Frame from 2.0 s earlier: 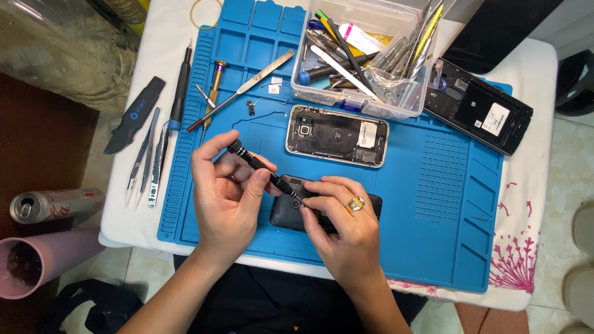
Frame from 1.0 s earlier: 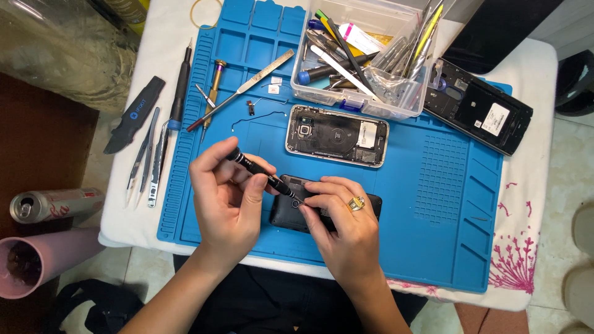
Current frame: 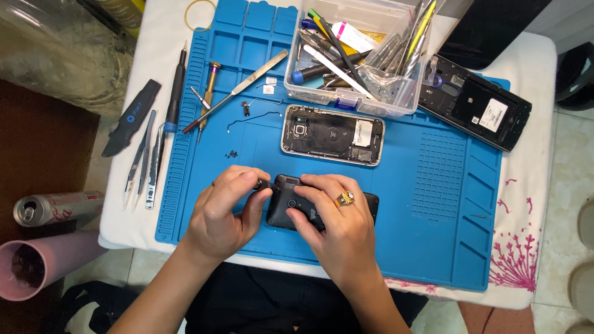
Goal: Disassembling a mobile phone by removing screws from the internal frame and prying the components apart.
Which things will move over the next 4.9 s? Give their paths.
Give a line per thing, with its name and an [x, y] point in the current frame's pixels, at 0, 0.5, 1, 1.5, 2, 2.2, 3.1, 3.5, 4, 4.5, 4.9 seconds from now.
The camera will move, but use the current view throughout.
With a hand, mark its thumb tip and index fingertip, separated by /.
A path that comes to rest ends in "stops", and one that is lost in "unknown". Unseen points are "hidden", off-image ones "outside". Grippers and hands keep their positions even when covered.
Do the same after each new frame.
black precision screwdriver: [262, 185] hidden hidden hidden hidden hidden [259, 182] [260, 183] [261, 190] [249, 224] [252, 222]
left hand: [267, 194]/[251, 180] [274, 187]/[281, 178] [278, 187]/[283, 182] [282, 190]/[280, 179] [283, 198]/[282, 181] [285, 192]/[280, 184] [254, 185]/[233, 155] [255, 186]/[234, 158] [257, 197]/[243, 169] [249, 233]/[235, 222] [251, 232]/[239, 220]
right hand: [290, 206]/[299, 188] [289, 206]/[299, 190] [289, 206]/[297, 189] [289, 206]/[296, 190] [288, 206]/[296, 190] [288, 206]/[296, 190] [293, 204]/[301, 205] [293, 203]/[303, 207] [289, 208]/[299, 195] [290, 208]/[296, 187] [292, 206]/[296, 188]

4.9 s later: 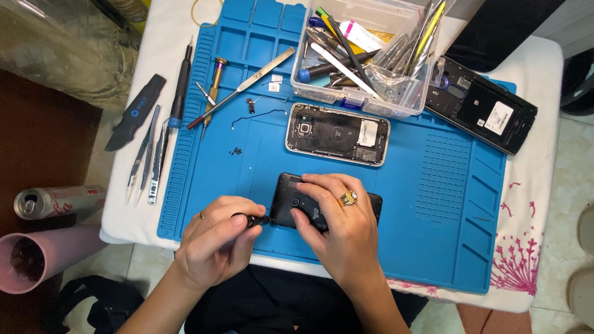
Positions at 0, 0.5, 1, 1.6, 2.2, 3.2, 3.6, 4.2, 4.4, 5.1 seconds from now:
black precision screwdriver: [255, 220] [288, 228] [297, 228] hidden hidden hidden hidden [187, 147] [186, 146] [219, 182]
left hand: [255, 230]/[243, 218] [294, 239]/[285, 230] [303, 239]/[295, 233] [315, 231]/[325, 233] [329, 245]/[341, 244] [323, 238]/[335, 243] [297, 229]/[303, 218] [184, 149]/[155, 125] [184, 147]/[154, 126] [213, 180]/[185, 147]
right hand: [296, 204]/[300, 186] [335, 194]/[313, 186] [337, 194]/[314, 185] [313, 197]/[309, 187] [307, 201]/[302, 190] [307, 201]/[301, 191] [307, 198]/[304, 191] [298, 203]/[299, 191] stops

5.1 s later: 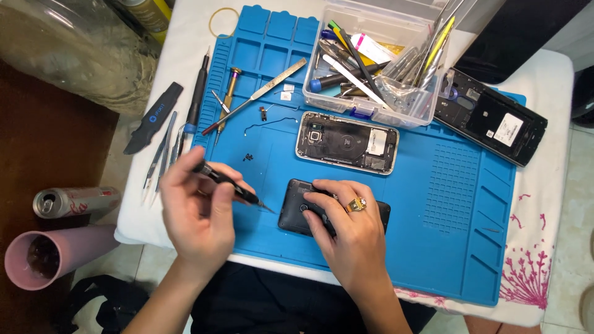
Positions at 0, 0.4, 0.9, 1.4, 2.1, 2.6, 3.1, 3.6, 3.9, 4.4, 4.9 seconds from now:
black precision screwdriver: [232, 186] [250, 197] [254, 196] hidden hidden hidden hidden [196, 146] [195, 146] [233, 177] [259, 189]
black phone with round camera: [333, 212] [333, 212] [334, 212] [335, 213] [334, 213] [334, 213] [334, 213] [332, 213] [325, 218] stops
left hand: [226, 185]/[200, 152] [249, 197]/[232, 163] [255, 198]/[239, 165] [273, 238]/[275, 228] [282, 239]/[286, 232] [277, 233]/[286, 233] [284, 240]/[290, 235] [197, 149]/[163, 124] [196, 148]/[162, 124] [227, 172]/[195, 144] [255, 185]/[227, 155]
right hand: [307, 208]/[308, 196] [307, 209]/[308, 196] [307, 208]/[308, 196] [306, 208]/[309, 196] [307, 208]/[309, 196] [306, 209]/[308, 196] [304, 210]/[308, 197] [296, 229]/[293, 206] [288, 238]/[286, 220] [289, 226]/[301, 203] [300, 215]/[306, 213]

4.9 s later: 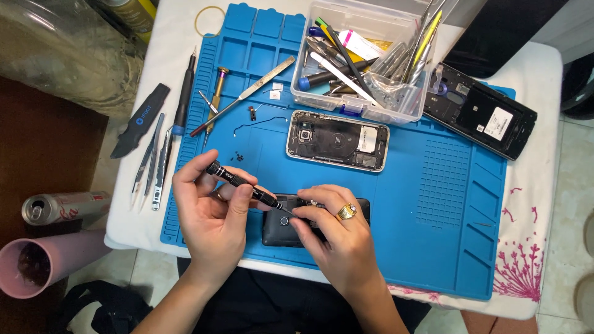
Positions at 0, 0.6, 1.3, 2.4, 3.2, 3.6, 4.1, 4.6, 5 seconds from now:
black precision screwdriver: [250, 190] [252, 195] [280, 192] hidden hidden hidden hidden hidden [178, 157]
left hand: [245, 187]/[216, 157] [251, 197]/[221, 170] [283, 200]/[272, 177] [311, 204]/[315, 192] [308, 200]/[317, 195] [313, 211]/[319, 197] [312, 209]/[311, 200] [300, 209]/[304, 194] [176, 156]/[133, 131]
right hand: [292, 216]/[298, 213] [293, 215]/[300, 214] [322, 231]/[337, 201] [320, 232]/[333, 203] [319, 232]/[332, 202] [320, 232]/[332, 202] [319, 233]/[331, 202] [313, 241]/[330, 203] [323, 247]/[322, 206]

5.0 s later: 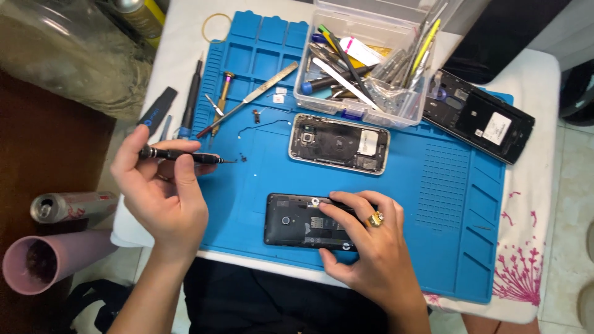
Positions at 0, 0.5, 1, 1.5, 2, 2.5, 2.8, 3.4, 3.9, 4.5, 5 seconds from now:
black precision screwdriver: [186, 156] [186, 154] [217, 169] [276, 169] [277, 169] [286, 180] [292, 187] hidden hidden hidden hidden
left hand: [184, 155]/[144, 131] [182, 152]/[149, 130] [215, 166]/[182, 135] [275, 164]/[257, 127] [280, 165]/[262, 129] [306, 199]/[298, 180] [296, 195]/[288, 175] [312, 199]/[326, 191] [318, 203]/[325, 187] [319, 199]/[324, 188] [316, 194]/[326, 190]
right hand: [324, 247]/[324, 207] [312, 252]/[322, 216] stops

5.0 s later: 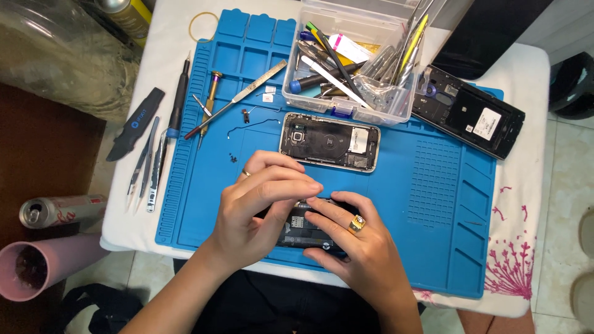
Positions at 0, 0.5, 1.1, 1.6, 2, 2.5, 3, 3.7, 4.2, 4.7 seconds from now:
black precision screwdriver: hidden hidden hidden hidden [171, 139] [176, 138] [216, 165] [293, 202] [294, 203] [326, 201]
left hand: [303, 193]/[312, 189] [305, 198]/[312, 192] [302, 193]/[306, 185] [299, 199]/[302, 185] [174, 142]/[125, 112] [176, 139]/[135, 108] [217, 169]/[179, 135] [287, 206]/[271, 170] [291, 210]/[275, 173] [317, 212]/[317, 194]
right hand: [303, 248]/[309, 214] [303, 249]/[309, 213] [303, 248]/[309, 213] [303, 248]/[310, 213] [303, 250]/[310, 213] [301, 248]/[312, 210] [308, 238]/[318, 203] [323, 226]/[329, 223] [323, 226]/[330, 225] [324, 219]/[339, 196]

